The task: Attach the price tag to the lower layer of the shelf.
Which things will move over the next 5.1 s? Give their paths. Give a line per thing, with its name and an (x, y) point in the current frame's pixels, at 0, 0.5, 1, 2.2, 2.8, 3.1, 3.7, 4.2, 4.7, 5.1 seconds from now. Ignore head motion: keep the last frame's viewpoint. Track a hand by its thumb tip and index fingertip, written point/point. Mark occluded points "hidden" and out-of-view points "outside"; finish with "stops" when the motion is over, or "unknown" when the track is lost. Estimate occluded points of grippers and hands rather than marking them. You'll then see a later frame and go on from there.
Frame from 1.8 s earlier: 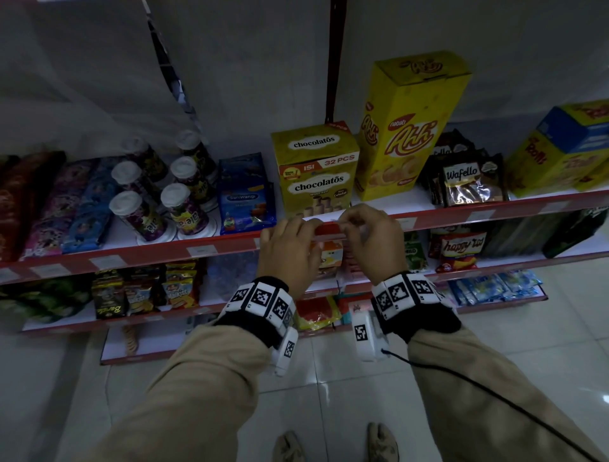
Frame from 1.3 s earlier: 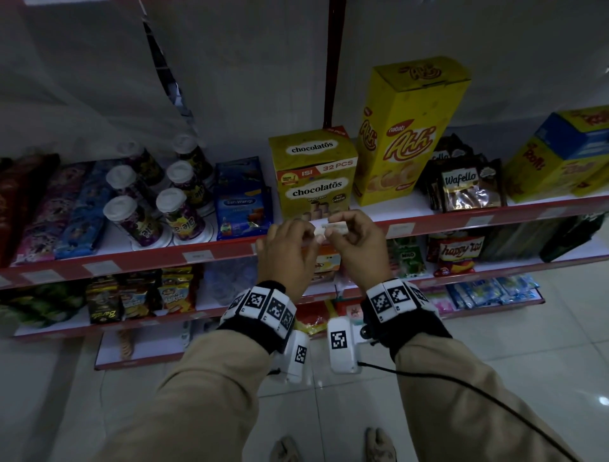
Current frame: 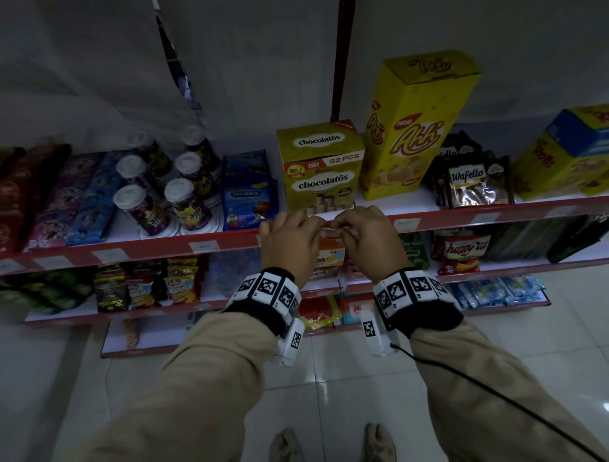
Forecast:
small white price tag: (260, 240) (260, 240) (260, 240) (260, 240) (260, 240) (260, 240) (260, 240) (260, 240) (254, 241) (248, 232)
left hand: (319, 232)/(321, 222) (325, 233)/(320, 218) (315, 226)/(315, 228) (313, 236)/(310, 231) (311, 236)/(306, 234) (312, 233)/(306, 233) (283, 238)/(283, 233) (229, 253)/(236, 234) (233, 262)/(246, 238) (235, 245)/(238, 230)
right hand: (345, 230)/(334, 226) (350, 221)/(344, 218) (339, 221)/(338, 220) (342, 235)/(341, 230) (348, 235)/(345, 229) (352, 235)/(345, 227) (337, 237)/(328, 227) (284, 250)/(277, 235) (277, 252)/(274, 240) (263, 227)/(261, 225)

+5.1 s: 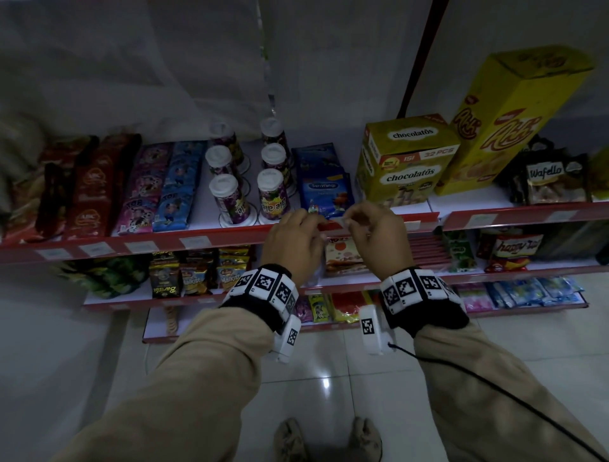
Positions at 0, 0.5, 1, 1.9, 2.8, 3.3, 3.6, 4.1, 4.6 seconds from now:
small white price tag: (286, 236) (286, 236) (286, 236) (286, 236) (286, 236) (286, 236) (281, 238) (279, 236) (268, 219)
left hand: (321, 235)/(321, 221) (319, 223)/(313, 225) (318, 235)/(321, 217) (309, 246)/(313, 234) (263, 258)/(273, 236) (254, 255)/(272, 230) (254, 257)/(269, 231) (257, 251)/(265, 232) (249, 228)/(255, 221)
right hand: (352, 218)/(349, 216) (336, 221)/(337, 210) (348, 223)/(344, 217) (352, 239)/(350, 230) (324, 245)/(317, 228) (302, 255)/(299, 238) (297, 252)/(297, 237) (292, 241)/(293, 233) (269, 226)/(271, 212)

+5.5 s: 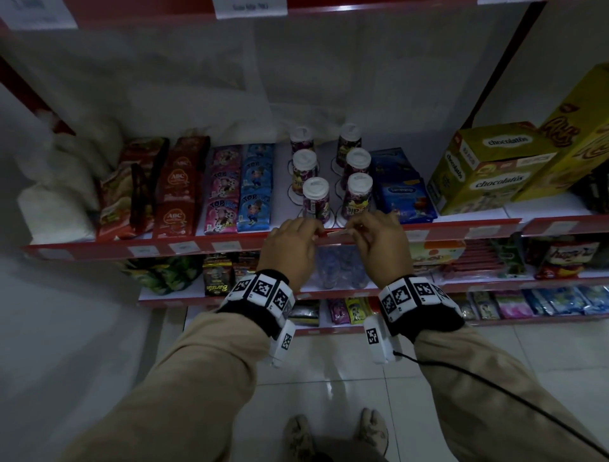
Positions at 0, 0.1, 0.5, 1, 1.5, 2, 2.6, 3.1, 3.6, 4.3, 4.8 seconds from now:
small white price tag: (275, 243) (275, 243) (275, 243) (275, 243) (275, 243) (275, 243) (275, 243) (273, 244) (266, 244) (259, 239) (260, 231)
left hand: (309, 242)/(319, 230) (315, 242)/(323, 230) (317, 245)/(322, 236) (311, 251)/(318, 240) (304, 258)/(319, 236) (247, 269)/(256, 240) (248, 263)/(255, 239) (253, 269)/(257, 244) (246, 259)/(252, 238) (247, 243)/(246, 242) (240, 255)/(244, 237)
right hand: (355, 234)/(351, 228) (353, 237)/(348, 229) (354, 245)/(352, 238) (361, 246)/(357, 239) (358, 255)/(351, 234) (302, 262)/(301, 241) (284, 264)/(283, 247) (282, 260)/(282, 244) (271, 247)/(277, 238) (261, 253)/(261, 236) (271, 227)/(267, 225)

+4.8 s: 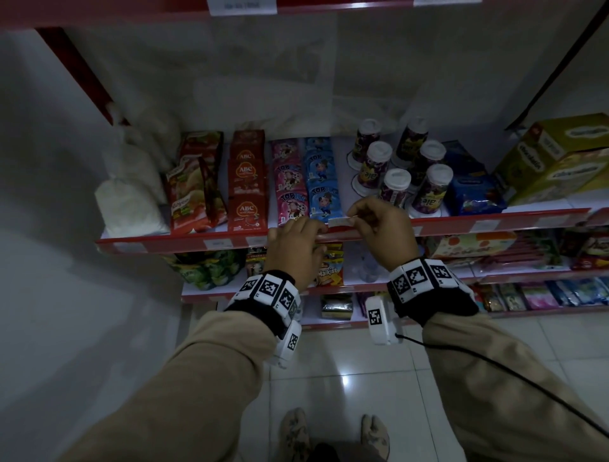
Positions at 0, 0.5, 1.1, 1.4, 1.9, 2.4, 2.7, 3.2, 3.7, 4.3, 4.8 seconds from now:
small white price tag: (339, 222) (334, 232) stops
small white price tag: (300, 238) (300, 238) (300, 238) (300, 238) (300, 238) (300, 238) (300, 238) (300, 238) (299, 241) (300, 220) (296, 228)
left hand: (322, 246)/(324, 228) (319, 239)/(324, 228) (316, 242)/(322, 229) (315, 242)/(324, 226) (319, 235)/(323, 226) (312, 251)/(321, 231) (308, 249)/(316, 230) (283, 256)/(286, 230) (282, 266)/(284, 236) (281, 233)/(279, 227) (278, 241)/(279, 233)
right hand: (355, 218)/(350, 215) (349, 229)/(344, 225) (351, 236)/(346, 226) (348, 233)/(343, 228) (352, 235)/(349, 231) (356, 235)/(354, 229) (361, 236)/(355, 231) (321, 250)/(314, 235) (308, 250)/(308, 237) (293, 231)/(302, 216) (304, 224)/(299, 219)

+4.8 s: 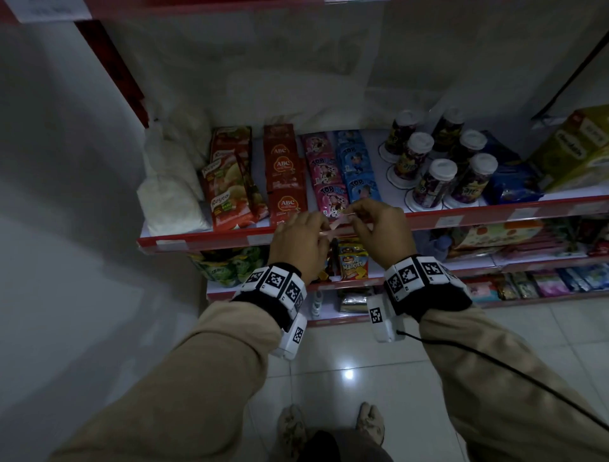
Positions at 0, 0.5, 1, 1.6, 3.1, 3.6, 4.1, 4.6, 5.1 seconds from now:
small white price tag: (300, 235) (300, 235) (300, 235) (300, 235) (300, 235) (296, 238) (308, 222) (298, 237) (295, 225)
left hand: (326, 234)/(325, 226) (325, 236)/(322, 207) (328, 237)/(324, 225) (326, 241)/(325, 227) (272, 270)/(286, 231) (276, 267)/(285, 234) (283, 232)/(279, 223) (282, 241)/(277, 235) (275, 241)/(277, 228)
right hand: (353, 217)/(347, 211) (352, 218)/(347, 215) (352, 228)/(350, 220) (360, 234)/(358, 230) (316, 254)/(310, 237) (307, 241)/(308, 231) (305, 230)/(310, 216) (293, 239)/(293, 230) (313, 226)/(306, 220)

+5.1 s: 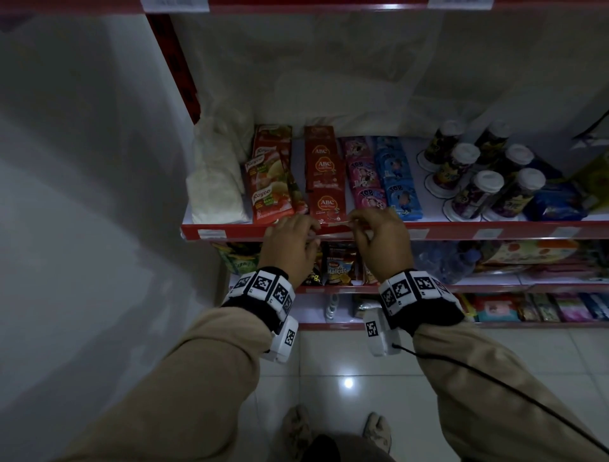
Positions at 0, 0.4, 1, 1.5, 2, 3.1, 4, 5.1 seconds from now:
small white price tag: (301, 235) (301, 235) (301, 235) (301, 235) (301, 235) (303, 219) (287, 214) (281, 235)
left hand: (316, 238)/(318, 226) (320, 240)/(319, 228) (320, 242)/(319, 231) (311, 250)/(315, 229) (283, 261)/(288, 229) (288, 230)/(286, 217) (257, 231)/(267, 221) (257, 239)/(268, 230)
right hand: (354, 227)/(348, 220) (348, 241)/(345, 228) (355, 241)/(352, 234) (345, 251)/(344, 232) (324, 255)/(320, 237) (305, 229)/(305, 217) (309, 215)/(304, 212) (299, 241)/(297, 235)

